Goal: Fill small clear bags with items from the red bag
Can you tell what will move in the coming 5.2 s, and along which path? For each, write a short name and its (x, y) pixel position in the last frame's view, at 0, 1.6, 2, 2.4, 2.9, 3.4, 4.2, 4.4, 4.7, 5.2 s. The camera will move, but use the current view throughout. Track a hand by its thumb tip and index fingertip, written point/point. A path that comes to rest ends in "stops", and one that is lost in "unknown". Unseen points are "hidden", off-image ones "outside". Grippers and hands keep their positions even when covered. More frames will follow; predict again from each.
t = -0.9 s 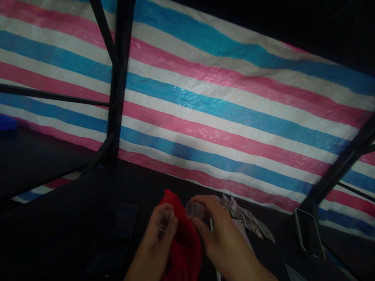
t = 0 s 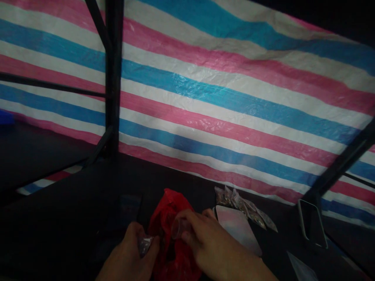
red plastic bag: (172, 234) (186, 230) (185, 229) (181, 229) (180, 226) (182, 224) (185, 221) (186, 221) (186, 221) (191, 221)
small clear zip bag: hidden hidden (161, 244) (161, 238) (161, 235) (162, 230) (163, 227) (163, 227) (164, 225) (174, 228)
small clear plastic cup: (182, 229) hidden hidden hidden hidden (184, 225) (189, 222) (190, 223) (194, 221) (185, 222)
right hand: (185, 239)/(173, 235) (202, 260)/(189, 228) (201, 245)/(183, 228) (198, 239)/(182, 224) (195, 241)/(181, 226) (194, 236)/(180, 222) (193, 238)/(182, 221) (192, 238)/(182, 222) (195, 231)/(189, 217) (192, 237)/(174, 222)

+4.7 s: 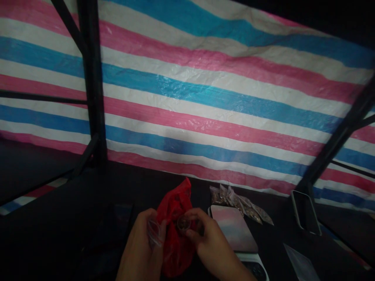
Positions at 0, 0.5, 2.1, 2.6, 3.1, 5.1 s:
red plastic bag: (175, 226) (179, 227) (179, 227) (179, 227) (179, 227) (178, 234)
small clear zip bag: (155, 233) (165, 235) hidden hidden (153, 228) (152, 236)
small clear plastic cup: (186, 225) (175, 228) (266, 237) (187, 225) (190, 208) (192, 223)
left hand: (164, 219)/(157, 216) (170, 225)/(173, 223) unknown
right hand: (189, 235)/(181, 221) (182, 242)/(162, 229) (270, 242)/(255, 222) (189, 227)/(175, 222) (196, 208)/(187, 201) (194, 224)/(185, 230)

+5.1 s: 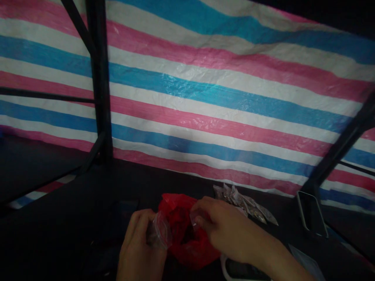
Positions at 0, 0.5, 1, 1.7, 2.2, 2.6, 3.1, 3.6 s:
red plastic bag: (185, 230) (186, 231) (187, 236) (181, 234) (177, 232) (189, 224) stops
small clear zip bag: (159, 232) (162, 239) (164, 246) (147, 235) (145, 228) (166, 224) (181, 228) (174, 222)
small clear plastic cup: (198, 221) (198, 244) (189, 245) hidden hidden (191, 212) (192, 210) (193, 209)
right hand: (200, 222)/(191, 227) (206, 254)/(187, 251) (202, 248)/(189, 238) (197, 246)/(181, 226) (187, 239)/(172, 225) (191, 220)/(183, 209) (204, 229)/(171, 219) (198, 214)/(183, 207)

